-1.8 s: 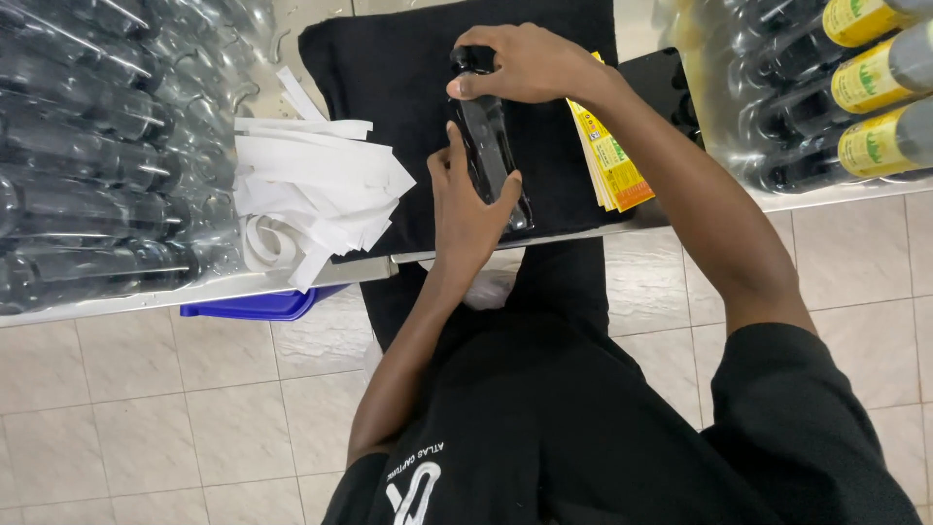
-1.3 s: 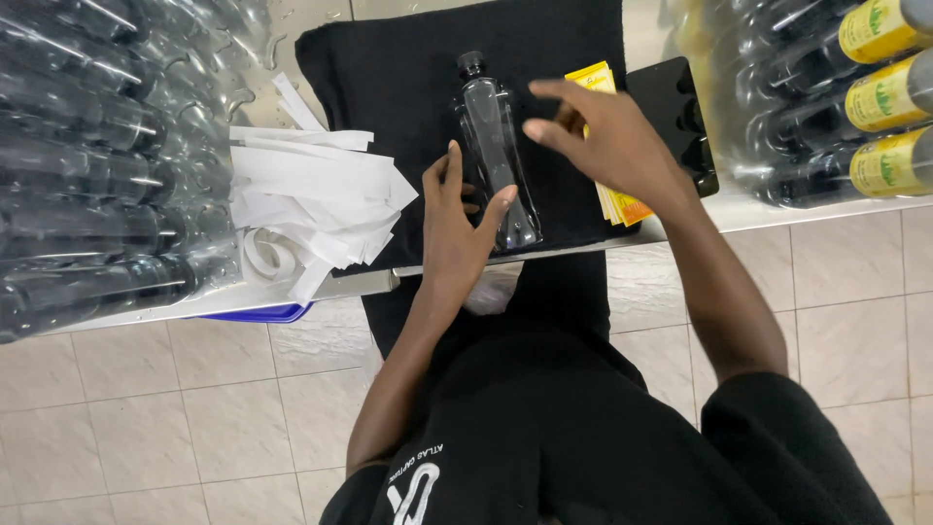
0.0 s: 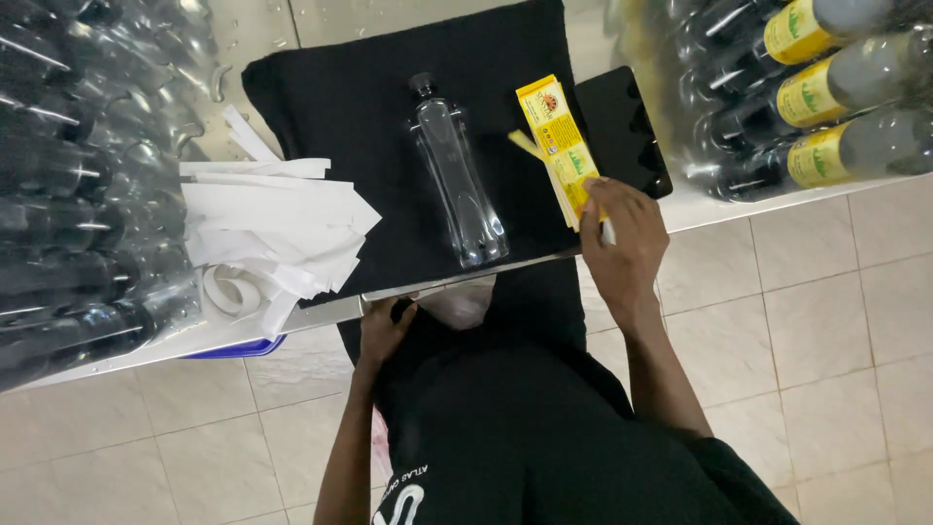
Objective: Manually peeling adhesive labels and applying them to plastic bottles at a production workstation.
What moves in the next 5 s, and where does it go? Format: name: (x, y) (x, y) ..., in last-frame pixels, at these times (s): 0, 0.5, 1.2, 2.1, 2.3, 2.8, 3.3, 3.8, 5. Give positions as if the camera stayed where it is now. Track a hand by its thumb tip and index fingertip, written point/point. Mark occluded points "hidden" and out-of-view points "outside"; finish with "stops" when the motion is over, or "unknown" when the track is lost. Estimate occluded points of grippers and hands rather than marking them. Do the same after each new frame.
yellow adhesive label: (569, 172) (560, 201) (592, 208) (569, 236) (571, 246) (570, 270) (519, 237) (548, 264) (568, 271)
yellow adhesive label: hidden (580, 193) (552, 154) stops
white label backing paper: hidden (560, 213) hidden (577, 251) (578, 260) (580, 282) (523, 253) (557, 272) (568, 286)
left hand: (420, 301)/(409, 301) (505, 262)/(466, 205) (582, 232)/(524, 171) (547, 243)/(540, 211) (547, 245)/(544, 218) (556, 262)/(570, 240) (478, 225)/(451, 188) (549, 255)/(535, 217) (551, 287)/(566, 259)
right hand: (585, 199)/(582, 187) (600, 223)/(605, 210) (582, 189)/(585, 180) (557, 251)/(571, 223) (556, 257)/(569, 228) (594, 249)/(592, 236) (638, 246)/(629, 243) (598, 247)/(588, 240) (578, 283)/(563, 276)

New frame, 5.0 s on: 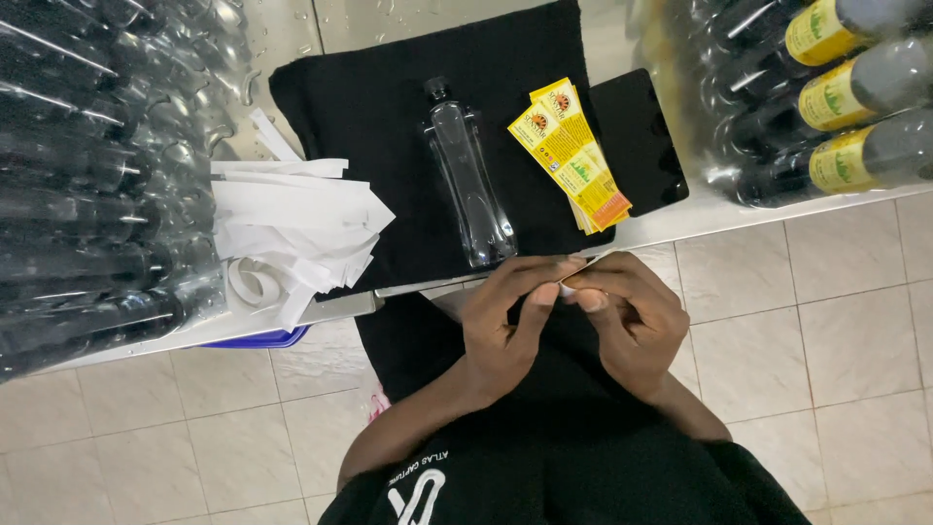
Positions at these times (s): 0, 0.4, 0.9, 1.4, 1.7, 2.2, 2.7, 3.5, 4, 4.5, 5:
yellow adhesive label: (577, 274) (550, 235) (645, 230) (621, 211) (506, 239) (459, 204) (477, 208) (463, 152) stops
white label backing paper: (569, 289) (491, 226) (290, 200) (262, 214) (262, 214) hidden hidden hidden hidden hidden hidden
left hand: (553, 289)/(569, 262) (455, 212)/(478, 210) (203, 197)/(229, 191) (423, 257)/(432, 248) (519, 269)/(495, 243) (423, 227)/(407, 199) (437, 232)/(428, 206) (426, 170)/(417, 154) (430, 170)/(421, 158) (433, 172)/(422, 158) (441, 164)/(418, 142)
right hand: (582, 286)/(569, 279) (604, 251)/(585, 246) (716, 238)/(701, 228) (680, 224)/(667, 217) (527, 264)/(516, 253) (512, 270)/(492, 254) (518, 199)/(519, 203) (499, 135)/(501, 133) (509, 138)/(512, 133) (506, 137)/(510, 137) (487, 150)/(500, 160)

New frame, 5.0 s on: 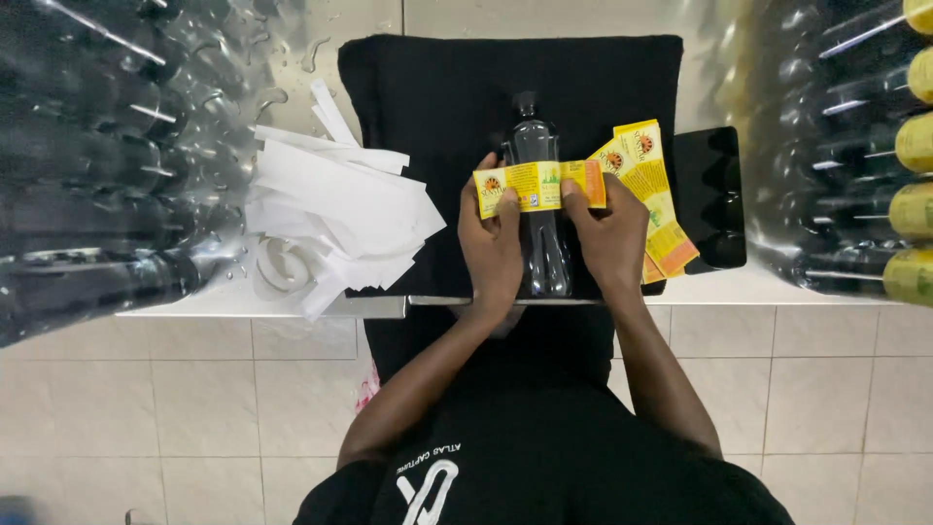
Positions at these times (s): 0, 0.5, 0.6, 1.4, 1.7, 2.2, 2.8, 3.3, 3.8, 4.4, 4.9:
clear plastic bottle with black cap: (536, 197) (585, 241) (600, 248) (638, 240) (586, 257) (530, 260) (544, 260) (534, 262) (528, 278) (527, 266) (524, 261)
yellow adhesive label: (539, 187) (582, 259) (598, 275) (624, 284) (588, 302) (557, 285) (567, 281) (547, 285) (540, 296) (531, 283) (528, 274)
left hand: (517, 194)/(493, 162) (562, 280)/(537, 224) (573, 294)/(556, 227) (590, 348)/(595, 320) (541, 310)/(553, 265) (461, 284)/(494, 204) (572, 305)/(483, 165) (596, 317)/(541, 186) (585, 334)/(527, 193) (587, 316)/(522, 211) (593, 295)/(532, 216)
right hand: (563, 187)/(571, 197) (574, 331)/(562, 260) (571, 324)/(572, 270) (562, 304)/(601, 261) (547, 295)/(605, 263) (541, 303)/(600, 266) (530, 327)/(573, 294) (564, 332)/(574, 326) (544, 352)/(552, 312) (538, 345)/(564, 285) (535, 335)/(575, 282)

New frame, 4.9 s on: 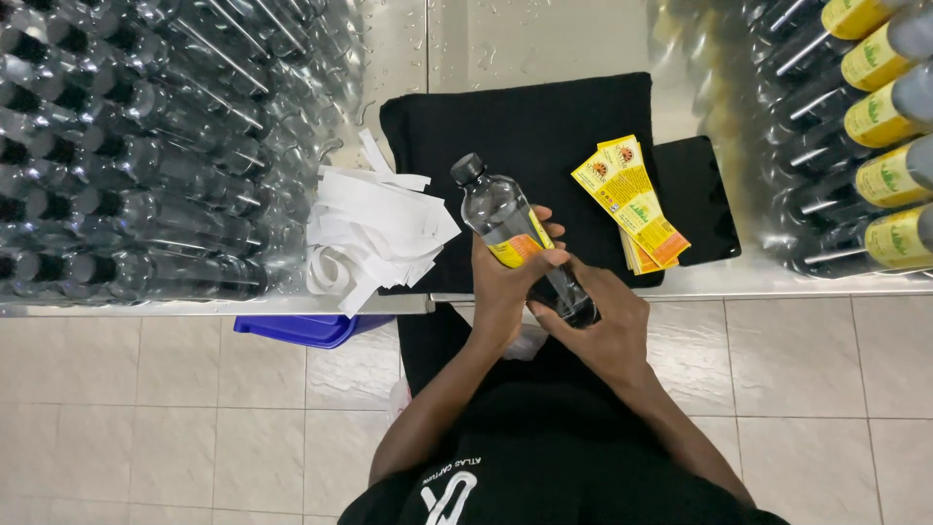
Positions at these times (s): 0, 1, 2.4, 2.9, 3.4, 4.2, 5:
clear plastic bottle with black cap: (519, 242) (525, 233) hidden outside hidden hidden hidden
yellow adhesive label: (519, 246) (529, 244) hidden outside hidden hidden hidden
left hand: (567, 250)/(519, 198) (586, 273)/(516, 196) (457, 293)/(434, 260) (470, 283)/(457, 252) (411, 284)/(399, 263) (472, 279)/(469, 251) (495, 223)/(463, 187)

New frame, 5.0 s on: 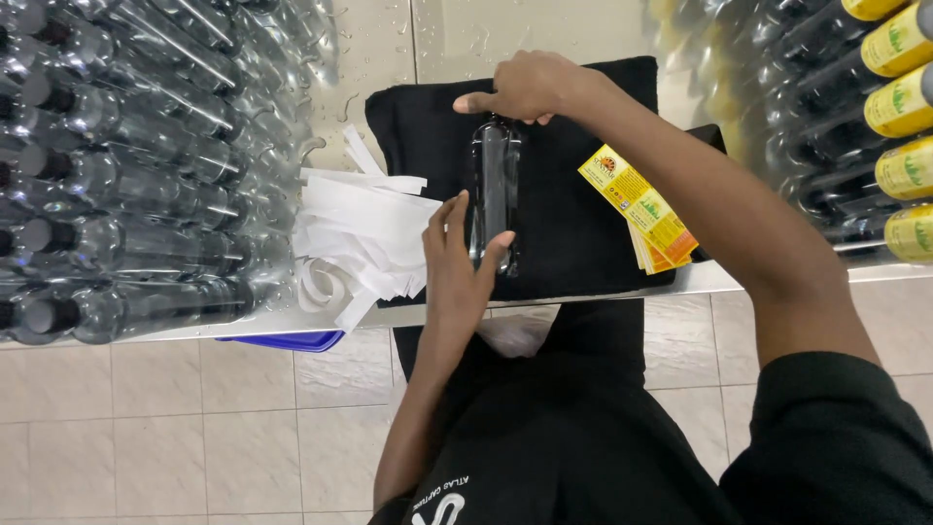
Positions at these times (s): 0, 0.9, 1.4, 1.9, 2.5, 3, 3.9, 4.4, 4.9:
clear plastic bottle with black cap: (496, 190) (529, 202) (519, 206) (508, 211) (531, 201) stops
yellow adhesive label: (637, 204) (637, 204) (637, 204) (637, 204) (637, 204) (629, 205) (642, 252) (637, 263) (638, 290)
white label backing paper: hidden hidden hidden hidden hidden hidden (637, 249) (631, 260) (633, 287)
left hand: (505, 235)/(464, 194) (548, 231)/(491, 181) (554, 227)/(484, 189) (541, 236)/(478, 192) (559, 234)/(495, 190) (518, 242)/(513, 240) (599, 241)/(595, 216) (607, 257)/(600, 238) (624, 270)/(615, 256)
right hand: (454, 104)/(531, 124) (500, 122)/(545, 139) (467, 141)/(535, 131) (474, 127)/(491, 144) (530, 114)/(538, 103) (607, 214)/(617, 199) (648, 254)/(661, 224) (613, 272)/(634, 238) (630, 273)/(640, 254)

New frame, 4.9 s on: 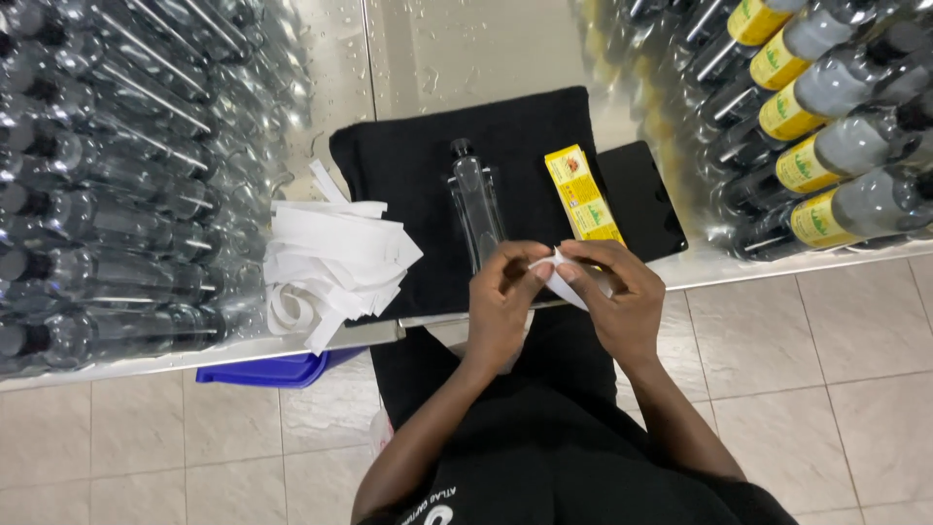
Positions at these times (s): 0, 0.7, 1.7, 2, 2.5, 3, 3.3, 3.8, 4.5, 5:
yellow adhesive label: (569, 281) (528, 269) (583, 277) (580, 287) (546, 293) (618, 313) (651, 272) (548, 288) (495, 247) (497, 275)
white label backing paper: (569, 281) (533, 271) (583, 279) (577, 289) (534, 303) (352, 241) (339, 240) stops
left hand: (552, 264)/(548, 253) (482, 245)/(474, 221) (557, 335)/(565, 296) (580, 353)/(575, 305) (511, 287)/(531, 278) (292, 234)/(295, 225) (261, 221)/(234, 214) (536, 339)/(528, 287) (480, 258)/(477, 237) (477, 285)/(467, 270)
right hand: (559, 266)/(567, 248) (629, 293)/(628, 294) (631, 286)/(622, 283) (591, 322)/(593, 314) (551, 309)/(554, 302) (695, 306)/(681, 315) (694, 288)/(680, 267) (597, 298)/(594, 285) (539, 353)/(525, 346) (521, 268)/(530, 269)

